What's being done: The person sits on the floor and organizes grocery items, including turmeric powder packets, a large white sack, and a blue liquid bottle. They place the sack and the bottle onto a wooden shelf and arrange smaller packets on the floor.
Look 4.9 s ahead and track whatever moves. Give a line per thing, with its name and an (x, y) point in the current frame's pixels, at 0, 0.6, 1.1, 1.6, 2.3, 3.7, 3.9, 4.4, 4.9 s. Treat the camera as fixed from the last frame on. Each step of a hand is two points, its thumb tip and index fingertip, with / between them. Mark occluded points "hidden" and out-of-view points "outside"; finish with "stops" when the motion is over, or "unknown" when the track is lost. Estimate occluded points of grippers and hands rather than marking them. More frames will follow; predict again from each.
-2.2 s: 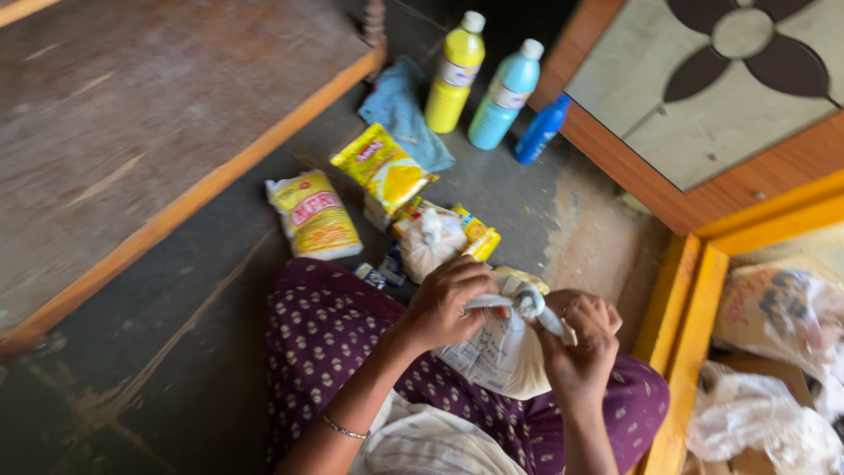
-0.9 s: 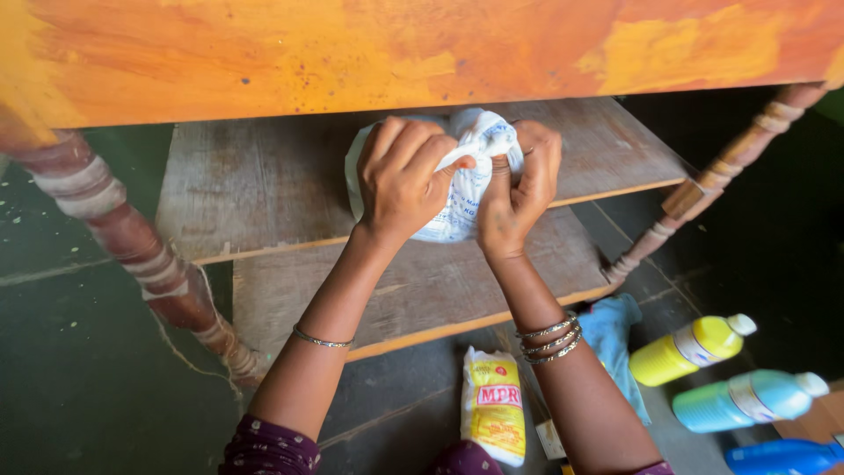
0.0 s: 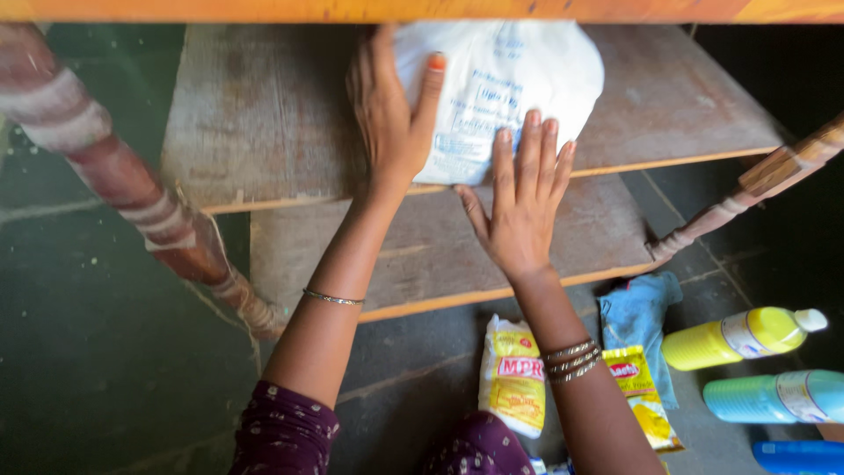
white plastic sack with blue print: (491, 98) (514, 94) (534, 82) (541, 77) (565, 85) (610, 86) (619, 85) (623, 84) (612, 85)
left hand: (440, 59)/(395, 13) (454, 85)/(398, 43) (495, 73)/(431, 36) (504, 65)/(439, 27) (534, 68)/(466, 32) (590, 69)/(518, 36) (601, 69)/(526, 35) (593, 71)/(533, 29) (590, 93)/(538, 29)
right hand: (458, 186)/(507, 130) (485, 189)/(548, 144) (530, 196)/(580, 156) (542, 193)/(580, 152) (533, 192)/(582, 149) (527, 199)/(574, 153) (527, 200)/(570, 155) stops

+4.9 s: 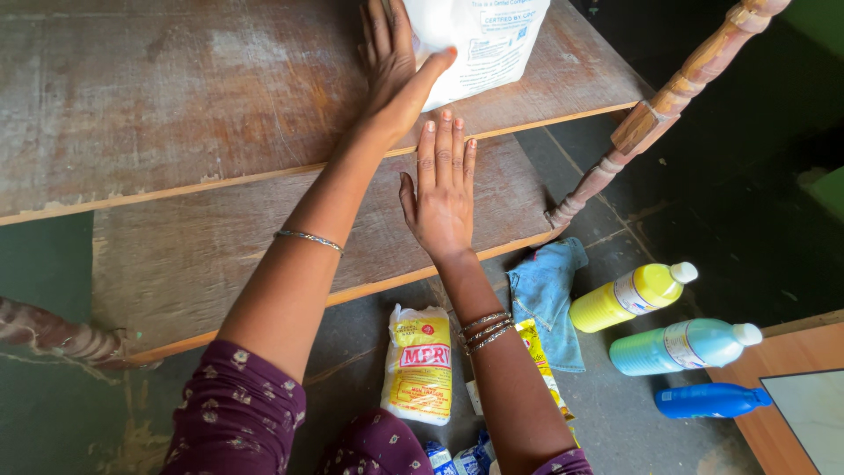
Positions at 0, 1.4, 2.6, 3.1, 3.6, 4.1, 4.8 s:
white plastic sack with blue print: (477, 42) (489, 37) (507, 43) (512, 51) (517, 34) (509, 29) (509, 29)
left hand: (455, 53)/outside (464, 79)/outside (493, 66)/outside (506, 66)/(476, 15) (523, 66)/outside (481, 121)/(466, 26) (478, 122)/(465, 56)
right hand: (406, 175)/(432, 123) (440, 180)/(464, 125) (502, 158)/(521, 106) (501, 163)/(520, 111) (502, 168)/(518, 112) (516, 169)/(520, 115) (514, 172)/(519, 111)

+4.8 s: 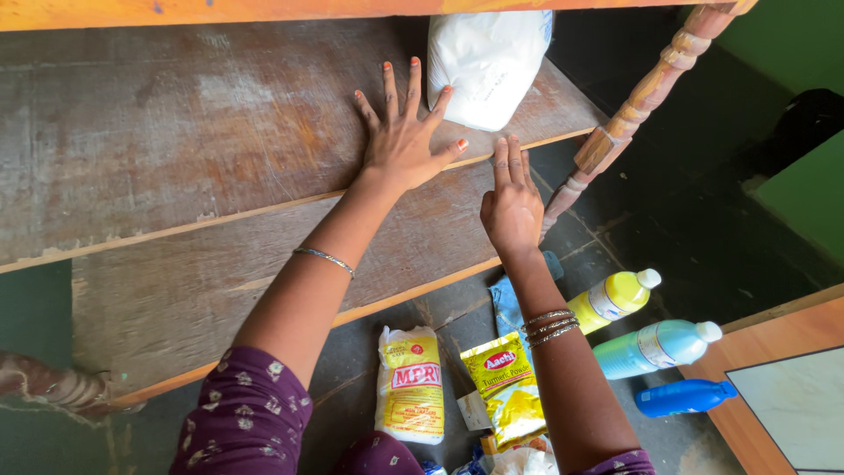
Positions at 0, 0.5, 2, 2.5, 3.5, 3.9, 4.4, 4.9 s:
white plastic sack with blue print: (488, 63) (488, 63) (488, 63) (488, 63) (492, 70) (500, 69) (514, 68) (514, 68)
left hand: (466, 148)/(451, 86) (466, 148)/(450, 91) (470, 143)/(445, 112) (469, 144)/(421, 89) (451, 149)/(426, 67) (451, 150)/(433, 69) (447, 146)/(438, 70) (449, 140)/(436, 70)
right hand: (500, 194)/(504, 138) (501, 198)/(505, 140) (502, 195)/(509, 137) (502, 195)/(511, 137) (460, 150)/(443, 114) (491, 139)/(451, 106) (563, 159)/(523, 123) (500, 133)/(476, 91)

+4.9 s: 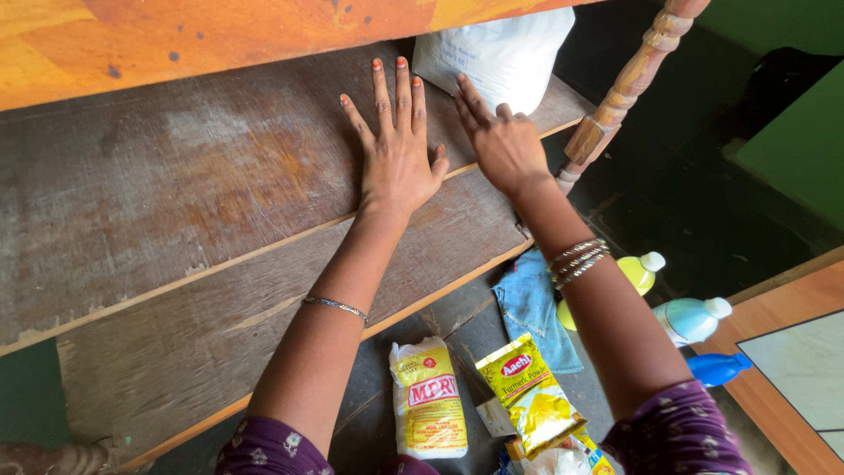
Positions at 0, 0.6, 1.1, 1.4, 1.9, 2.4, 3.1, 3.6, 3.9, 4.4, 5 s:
left hand: (437, 145)/(413, 76) (437, 142)/(408, 77) (438, 142)/(412, 75) (438, 140)/(418, 74) (444, 138)/(420, 72) (455, 166)/(415, 111) (602, 409)/(620, 373) (631, 455)/(653, 417) (618, 427)/(609, 387) outside/(655, 425) (640, 428)/(621, 383)
right hand: (487, 129)/(456, 90) (486, 109)/(466, 60) (489, 115)/(466, 68) (505, 151)/(475, 113) (534, 230)/(508, 193) (602, 373)/(587, 337) outside/(646, 428) outside/(657, 428) outside/(704, 474) outside/(715, 460) outside/(727, 454)

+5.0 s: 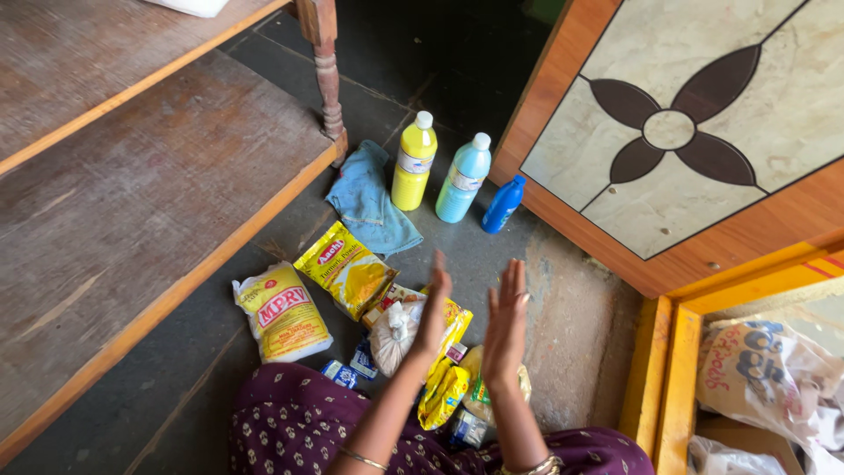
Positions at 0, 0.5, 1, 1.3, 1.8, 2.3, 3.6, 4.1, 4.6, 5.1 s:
light blue liquid bottle with white cap: (463, 179) (463, 179) (463, 179) (463, 179) (462, 183) (461, 195) (470, 384) (459, 373) stops
left hand: (444, 271)/(438, 246) (464, 279)/(463, 251) (442, 250)/(429, 220) (453, 251)/(431, 214) (454, 255)/(436, 213) (447, 261)/(428, 219) (457, 362)/(481, 326) (432, 333)/(476, 335) (432, 334)/(479, 342) (434, 343)/(483, 353)
right hand: (521, 299)/(519, 264) (522, 278)/(510, 239) (469, 254)/(491, 239) (461, 210)/(497, 186) (460, 170)/(492, 153) (465, 195)/(480, 183) (512, 284)/(493, 249) (519, 316)/(493, 279) (521, 332)/(493, 291) (498, 336)/(489, 293)

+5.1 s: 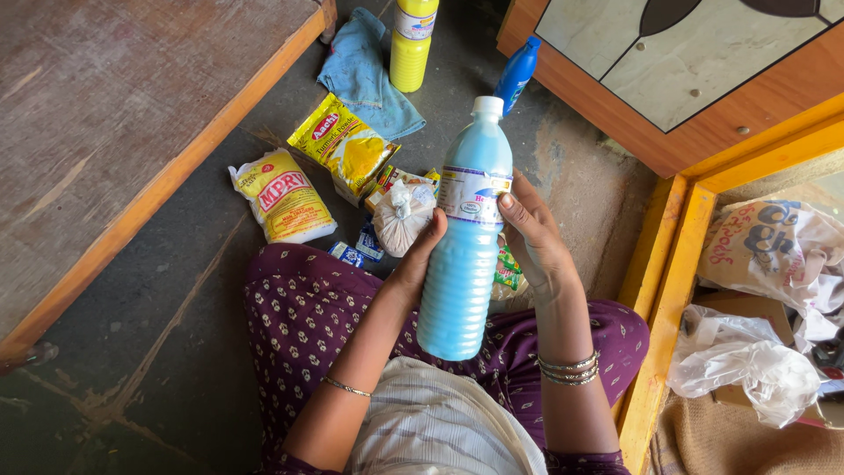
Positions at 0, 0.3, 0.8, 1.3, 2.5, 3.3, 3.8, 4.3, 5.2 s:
light blue liquid bottle with white cap: (466, 235) (469, 233) (464, 226) (447, 205) (483, 194) (440, 195) (380, 197) (251, 194) (62, 225)
left hand: (435, 211)/(487, 226) (450, 218)/(478, 215) (450, 212)/(468, 204) (432, 202)/(437, 183) (413, 207)/(432, 158) (416, 201)/(423, 157) (395, 218)/(375, 167) (260, 205)/(240, 161) (105, 219)/(13, 209)
right hand: (503, 197)/(494, 164) (504, 201)/(494, 163) (503, 202)/(507, 164) (467, 273)/(477, 223) (520, 266)/(461, 238) (440, 275)/(471, 200) (384, 280)/(415, 189) (290, 277)/(294, 169) (200, 245)/(168, 177)

